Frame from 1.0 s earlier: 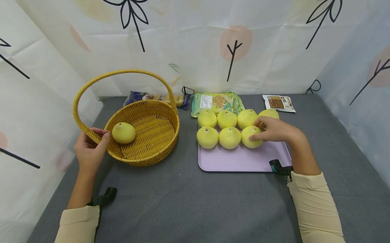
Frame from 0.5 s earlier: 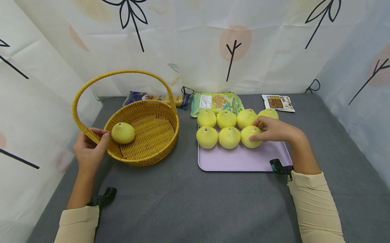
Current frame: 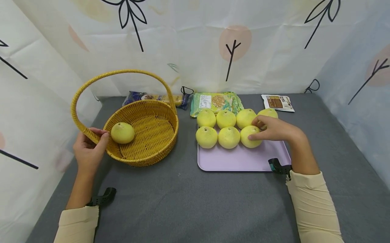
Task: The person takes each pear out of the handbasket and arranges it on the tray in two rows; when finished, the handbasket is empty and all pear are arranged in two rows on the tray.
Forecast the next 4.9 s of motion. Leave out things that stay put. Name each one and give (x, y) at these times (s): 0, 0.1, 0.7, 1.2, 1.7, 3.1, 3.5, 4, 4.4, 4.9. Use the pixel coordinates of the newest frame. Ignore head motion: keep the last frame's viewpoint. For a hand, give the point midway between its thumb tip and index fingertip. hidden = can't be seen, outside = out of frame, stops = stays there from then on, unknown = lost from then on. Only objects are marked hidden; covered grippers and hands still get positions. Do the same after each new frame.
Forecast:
round yellow-green pear: (122, 133) (122, 133) (122, 133) (122, 133) (122, 133) (124, 134) (131, 135) (138, 140) (141, 141) (141, 143)
right hand: (250, 133) (250, 131) (243, 124) (209, 118) (157, 125) (118, 134) (123, 135) (130, 141) stops

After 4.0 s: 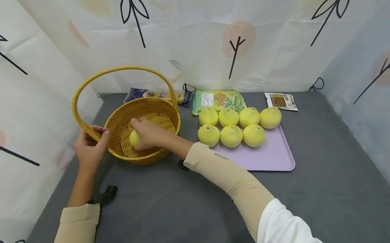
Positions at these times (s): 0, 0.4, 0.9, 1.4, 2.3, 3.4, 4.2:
round yellow-green pear: (140, 138) (143, 140) (142, 141) (144, 139) (160, 135) (241, 126) (279, 127)
right hand: (132, 139) (133, 139) (133, 139) (136, 137) (154, 130) (237, 121) (277, 120)

